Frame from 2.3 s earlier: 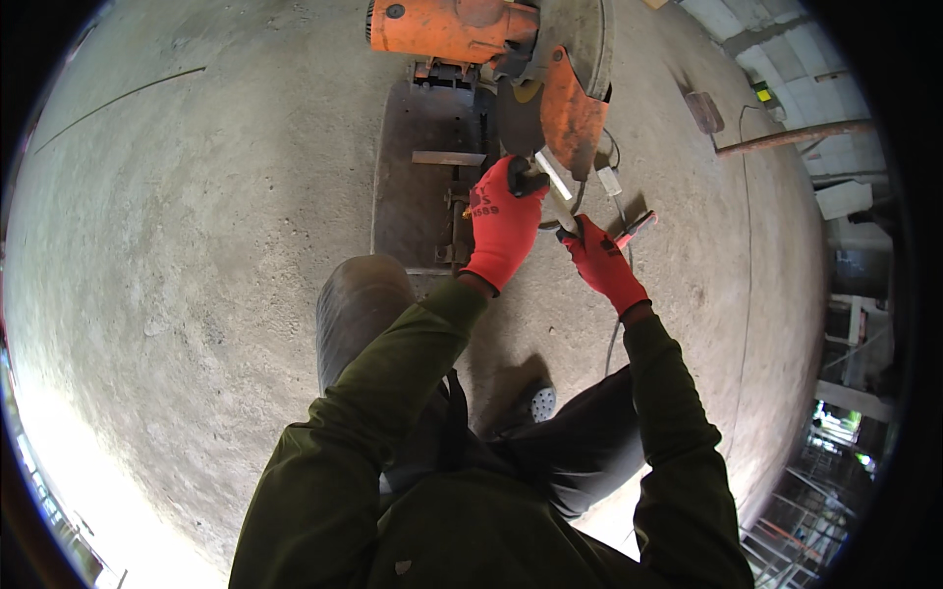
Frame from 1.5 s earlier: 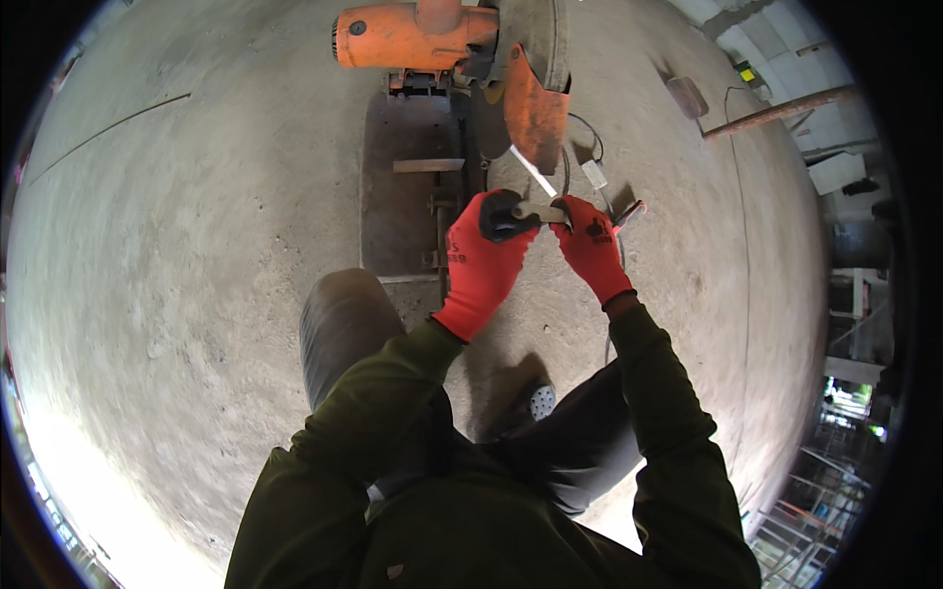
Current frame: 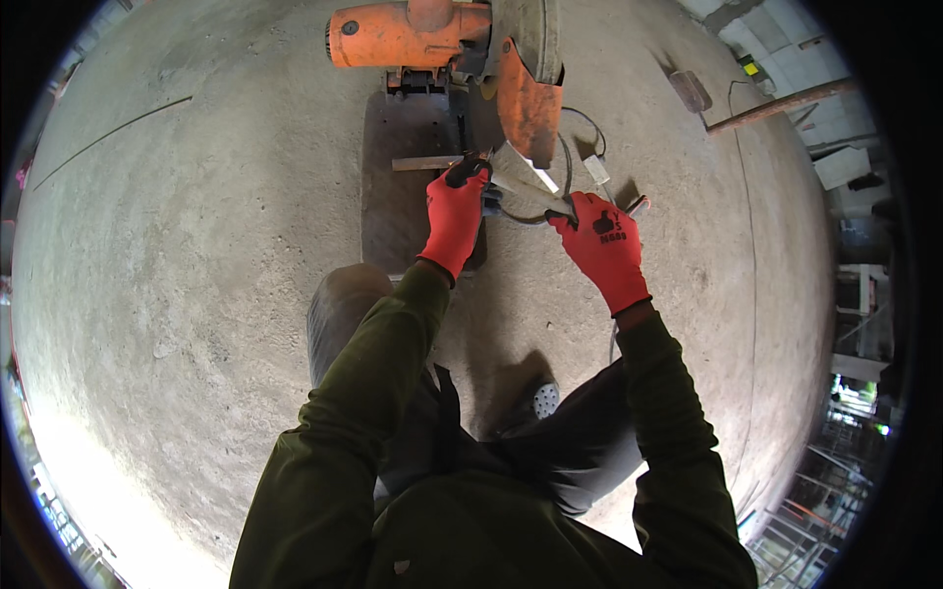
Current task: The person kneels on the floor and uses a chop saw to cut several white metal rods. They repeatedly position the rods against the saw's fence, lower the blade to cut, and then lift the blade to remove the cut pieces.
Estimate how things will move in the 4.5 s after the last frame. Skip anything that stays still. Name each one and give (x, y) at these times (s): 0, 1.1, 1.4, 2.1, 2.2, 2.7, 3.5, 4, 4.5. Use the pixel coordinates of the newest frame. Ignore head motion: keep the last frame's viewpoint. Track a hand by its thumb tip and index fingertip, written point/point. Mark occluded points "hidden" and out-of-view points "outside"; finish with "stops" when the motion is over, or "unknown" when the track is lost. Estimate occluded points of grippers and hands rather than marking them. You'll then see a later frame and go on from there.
wooden handle with metal spike: (530, 193) (532, 190) (535, 191) (535, 191) (534, 191) (533, 198) (507, 199) (450, 235) (443, 219)
left hand: (482, 169)/(486, 163) (491, 169)/(489, 162) (495, 170)/(492, 164) (504, 172)/(491, 164) (508, 171)/(493, 164) (510, 174)/(491, 157) (515, 213)/(494, 188) (504, 203)/(486, 172) (496, 199)/(487, 165)
right hand: (555, 219)/(577, 211) (556, 219)/(573, 211) (559, 217)/(573, 212) (559, 218)/(566, 214) (558, 219)/(565, 217) (546, 230)/(550, 224) (494, 258)/(489, 239) (464, 237)/(454, 225) (448, 237)/(445, 216)

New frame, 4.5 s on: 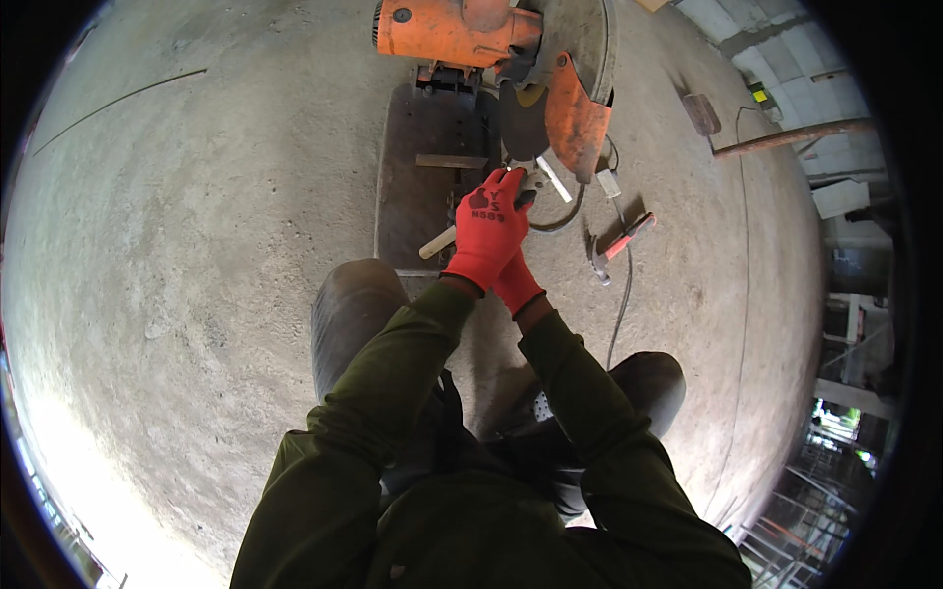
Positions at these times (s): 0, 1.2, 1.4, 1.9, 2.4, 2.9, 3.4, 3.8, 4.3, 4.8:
wooden handle with metal spike: (469, 219) (495, 214) (495, 213) (494, 216) (519, 204) (552, 207) (539, 192) stops
left hand: (526, 205)/(521, 171) (528, 199)/(519, 165) (528, 200)/(521, 163) (533, 202)/(524, 169) (533, 213)/(520, 199) (555, 223)/(541, 190) (540, 211)/(527, 180) (542, 210)/(523, 179) (542, 208)/(525, 182) (538, 216)/(527, 194)
right hand: (470, 237)/(468, 216) (474, 236)/(483, 208) (476, 234)/(485, 208) (477, 236)/(483, 212) (473, 253)/(469, 231) (508, 243)/(523, 220) (504, 228)/(525, 212) stops

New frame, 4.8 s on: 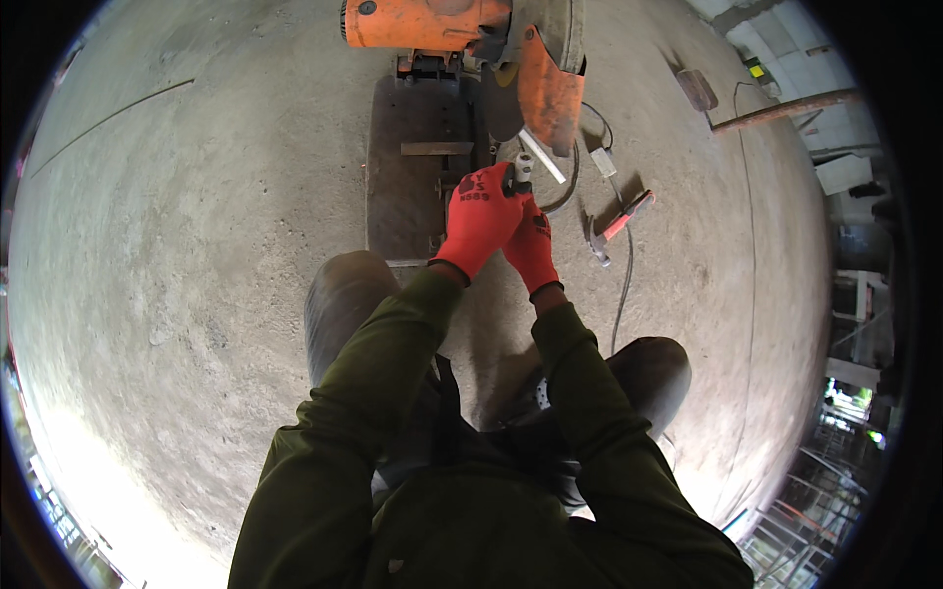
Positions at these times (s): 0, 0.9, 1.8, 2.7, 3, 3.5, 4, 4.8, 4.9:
wooden handle with metal spike: (523, 177) (522, 170) (515, 165) (511, 167) (510, 169) (481, 199) (490, 168) (490, 180) (490, 179)
left hand: (523, 196)/(511, 175) (525, 193)/(502, 164) (522, 186)/(501, 161) (509, 185)/(501, 151) (510, 190)/(502, 156) (503, 189)/(502, 153) (498, 185)/(486, 171) (464, 168)/(462, 155) (461, 169)/(459, 154)
right hand: (498, 208)/(509, 194) (483, 223)/(491, 196) (499, 210)/(507, 191) (472, 217)/(488, 188) (463, 225)/(481, 193) (454, 225)/(471, 191) (475, 220)/(487, 202) (497, 207)/(519, 185) (499, 205)/(521, 184)

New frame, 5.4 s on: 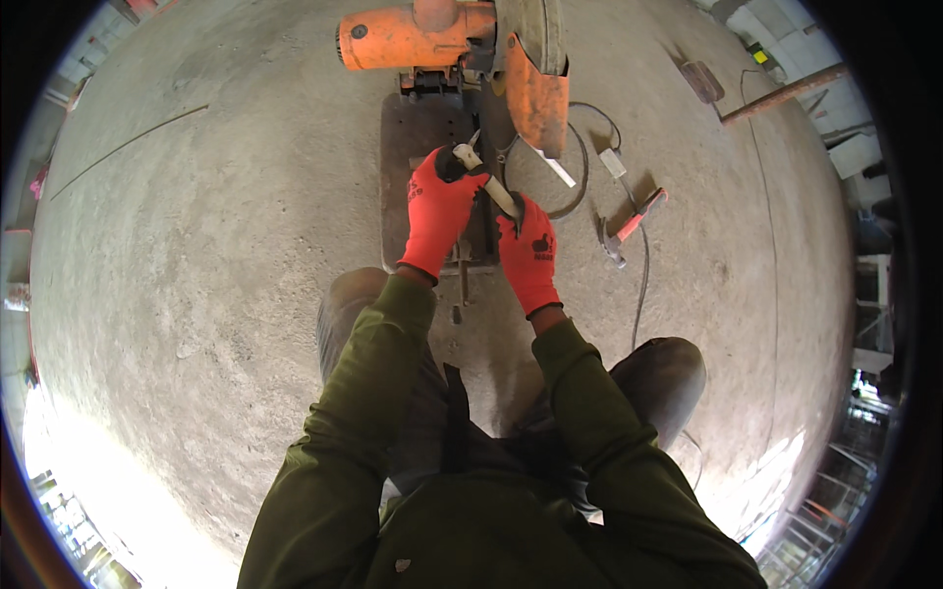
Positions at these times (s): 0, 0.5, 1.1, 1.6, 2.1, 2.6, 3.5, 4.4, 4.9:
wooden handle with metal spike: (497, 190) (500, 177) (493, 207) (467, 206) (462, 202) (452, 198) (444, 193) (498, 192) (527, 183)
left hand: (484, 177)/(470, 159) (510, 187)/(487, 151) (526, 191)/(508, 152) (507, 189)/(497, 149) (508, 189)/(501, 152) (498, 189)/(497, 152) (501, 189)/(503, 155) (480, 176)/(476, 161) (491, 160)/(490, 156)
right hand: (501, 217)/(517, 195) (480, 229)/(490, 204) (482, 244)/(489, 219) (450, 243)/(453, 220) (454, 227)/(452, 203) (460, 204)/(448, 189) (450, 224)/(450, 201) (504, 221)/(516, 198) (552, 213)/(556, 186)

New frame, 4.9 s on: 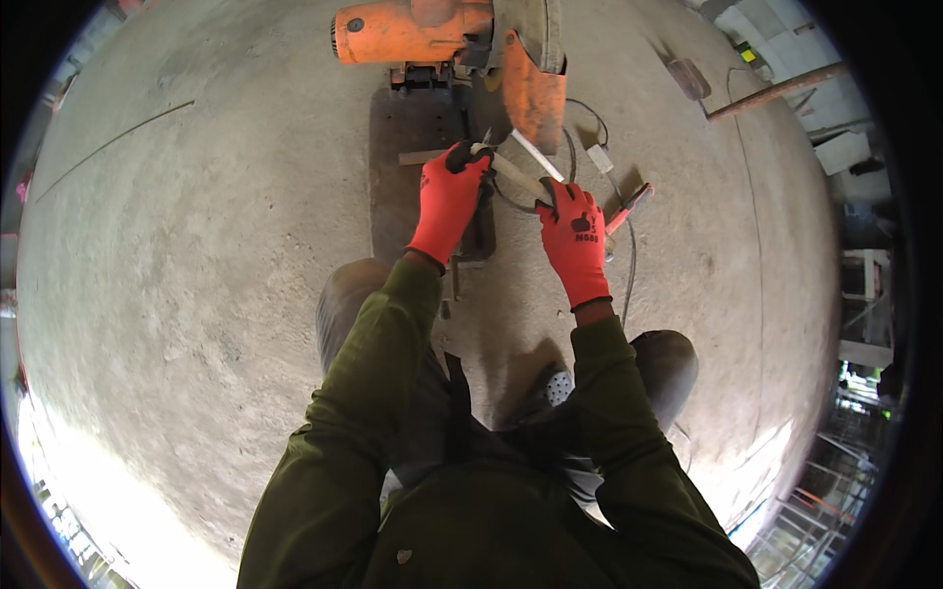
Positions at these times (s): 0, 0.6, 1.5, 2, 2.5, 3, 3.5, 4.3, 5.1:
wooden handle with metal spike: (520, 178) (536, 176) (550, 174) (550, 173) (540, 181) (540, 179) (536, 185) (520, 193) (530, 184)
left hand: (485, 155)/(483, 151) (504, 159)/(499, 151) (509, 161)/(508, 161) (510, 161)/(502, 157) (509, 163)/(501, 152) (511, 163)/(504, 153) (513, 162)/(499, 147) (517, 174)/(494, 141) (536, 194)/(516, 170)
right hand: (544, 208)/(548, 181) (559, 204)/(562, 180) (573, 196)/(572, 172) (571, 194)/(571, 171) (553, 205)/(556, 185) (554, 205)/(557, 185) (541, 211)/(545, 195) (511, 215)/(516, 203) (516, 209)/(520, 198)

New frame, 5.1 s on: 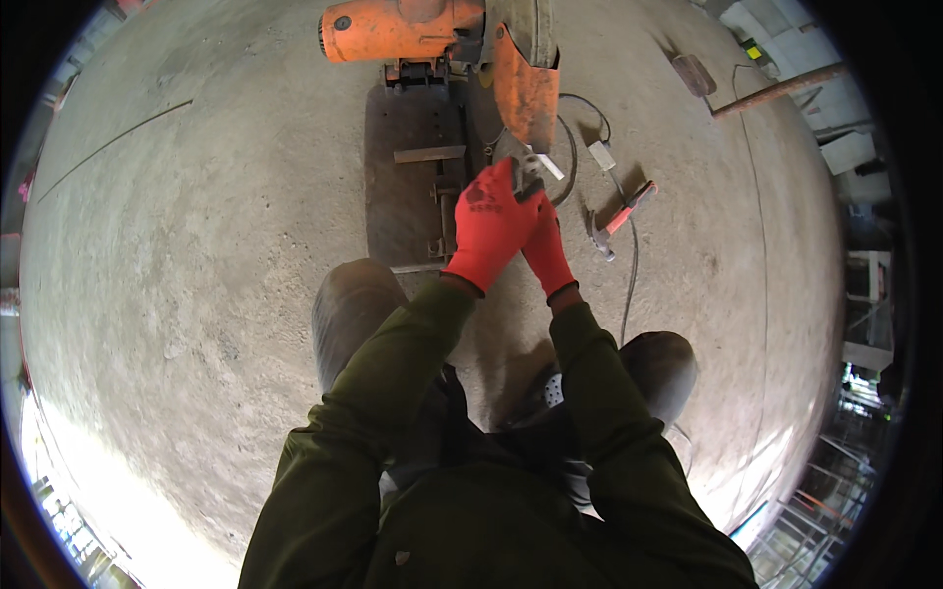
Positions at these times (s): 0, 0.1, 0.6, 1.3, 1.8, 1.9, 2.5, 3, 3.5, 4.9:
wooden handle with metal spike: (526, 177) (528, 186) (492, 186) (490, 189) (488, 188) (487, 188) (489, 187) (491, 185) (487, 184) (494, 188)
left hand: (530, 188)/(510, 163) (573, 241)/(561, 211) (611, 354)/(607, 330) (606, 345)/(599, 325) (599, 343)/(603, 316) (599, 343)/(603, 316) (600, 344)/(604, 315) (600, 343)/(605, 315) (601, 342)/(603, 314) (608, 342)/(604, 317)
right hand: (513, 203)/(516, 192) (505, 198)/(508, 188) (475, 188)/(477, 180) stops

